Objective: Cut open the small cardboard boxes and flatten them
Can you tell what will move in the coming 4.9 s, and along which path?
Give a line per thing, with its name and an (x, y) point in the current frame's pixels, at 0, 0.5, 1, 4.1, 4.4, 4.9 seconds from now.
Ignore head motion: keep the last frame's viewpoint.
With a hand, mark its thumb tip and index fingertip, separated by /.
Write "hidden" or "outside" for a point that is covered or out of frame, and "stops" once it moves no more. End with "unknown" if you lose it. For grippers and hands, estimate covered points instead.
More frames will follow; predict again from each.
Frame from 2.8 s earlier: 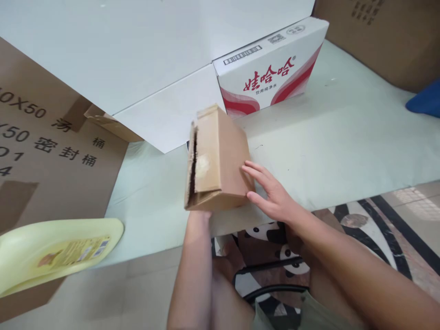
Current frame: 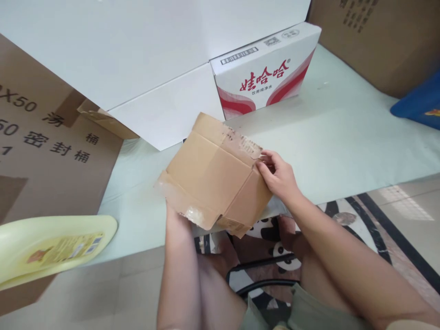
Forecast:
small brown cardboard box: (214, 176) (240, 215) (212, 173) (340, 39) stops
small brown cardboard box: (109, 122) (109, 122) (109, 122) (109, 122) (109, 122) (123, 147)
right hand: (258, 163)/(258, 154) (249, 182)/(248, 179) (276, 143)/(264, 154) (114, 200)/(107, 196) (100, 187)/(94, 185) (100, 176)/(102, 180)

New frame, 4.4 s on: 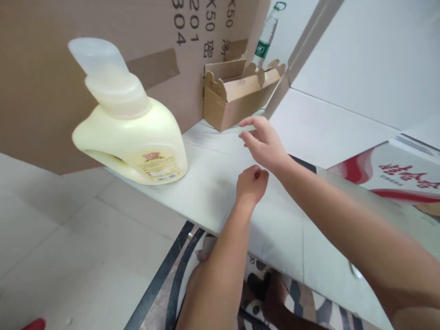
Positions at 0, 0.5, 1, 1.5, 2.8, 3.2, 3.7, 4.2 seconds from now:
small brown cardboard box: (235, 97) (232, 107) (288, 210) (293, 218) (278, 177) (273, 171) (275, 173) (271, 171)
white utility knife: (355, 270) (355, 270) (355, 270) (355, 270) (356, 233) (349, 231) (344, 233) (336, 236)
left hand: (264, 171)/(259, 181) (229, 161)/(230, 172) (260, 162)/(271, 159) (323, 197)/(319, 178) (310, 192)/(310, 190) (304, 186)/(303, 181) (305, 188)/(302, 184) (301, 187)/(298, 180)
right hand: (242, 135)/(238, 128) (236, 121)/(231, 126) (388, 291)/(363, 284) (401, 282)/(392, 261) (367, 247)/(362, 235) (380, 253)/(368, 255) (389, 256)/(364, 265) (382, 259)/(369, 278)

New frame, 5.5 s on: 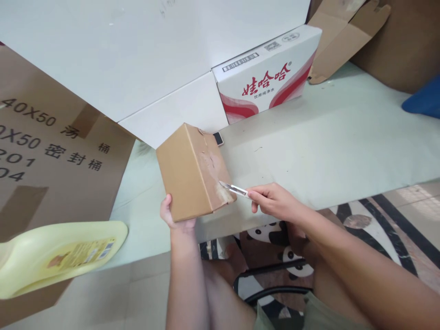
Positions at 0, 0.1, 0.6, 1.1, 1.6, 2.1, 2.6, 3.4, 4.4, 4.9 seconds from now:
small brown cardboard box: (195, 172) (192, 173) (189, 173) (184, 173) (191, 171) (187, 171) (190, 170) (190, 172) (205, 171) (213, 171)
white utility knife: (239, 191) (238, 191) (238, 191) (239, 189) (237, 192) (238, 194) (238, 191) (239, 194) (254, 180) hidden
left hand: (167, 194)/(174, 183) (166, 194)/(173, 183) (163, 194)/(171, 183) (157, 196)/(167, 184) (164, 195)/(173, 183) stops
right hand: (247, 194)/(254, 212) (247, 194)/(254, 212) (245, 196)/(253, 213) (246, 191)/(253, 210) (244, 195)/(254, 212) (246, 197)/(256, 213) (246, 192)/(254, 210) (245, 197)/(256, 214) (252, 187)/(246, 174) (246, 195)/(237, 178)

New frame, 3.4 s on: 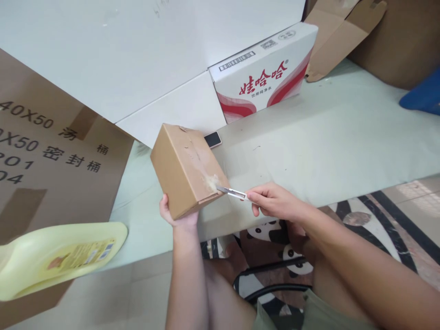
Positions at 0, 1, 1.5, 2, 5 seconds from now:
small brown cardboard box: (188, 171) (203, 171) (211, 171) (205, 173) (207, 187)
white utility knife: (236, 193) (251, 179) hidden hidden (249, 198)
right hand: (243, 196)/(254, 213) (250, 186)/(244, 173) (244, 194)/(235, 177) (241, 203)/(237, 169) (272, 164)/(253, 173)

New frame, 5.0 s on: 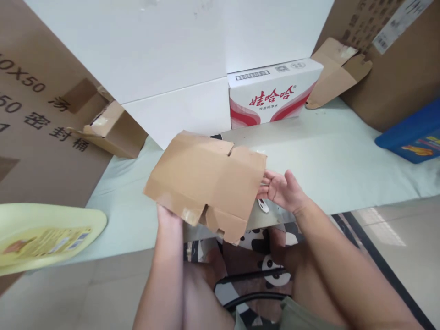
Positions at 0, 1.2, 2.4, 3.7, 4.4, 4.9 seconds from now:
small brown cardboard box: (208, 185) (408, 94) hidden (336, 80) stops
small brown cardboard box: (115, 131) (115, 131) (117, 137) (211, 197) (213, 190) (213, 197)
left hand: (163, 183)/(172, 184) (183, 181)/(185, 182) (117, 202)/(125, 197) (161, 181)/(169, 172) (149, 188)/(158, 194) (170, 184)/(176, 179)
right hand: (277, 171)/(255, 178) (376, 137)/(383, 140) (105, 157)/(98, 152) (257, 212)/(247, 206) (248, 205)/(236, 197) (239, 213)/(228, 195)

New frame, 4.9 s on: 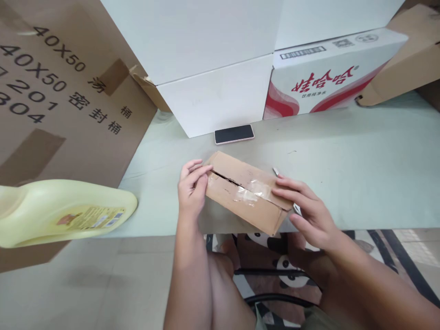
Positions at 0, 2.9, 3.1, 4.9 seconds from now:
small brown cardboard box: (246, 191) (248, 155) stops
white utility knife: (278, 175) (283, 181) (281, 182) (282, 185)
left hand: (206, 173)/(211, 167) (207, 170)/(215, 158) stops
right hand: (285, 214)/(274, 192) (295, 187)/(276, 179) (294, 189)/(276, 180) (297, 193)/(277, 182)

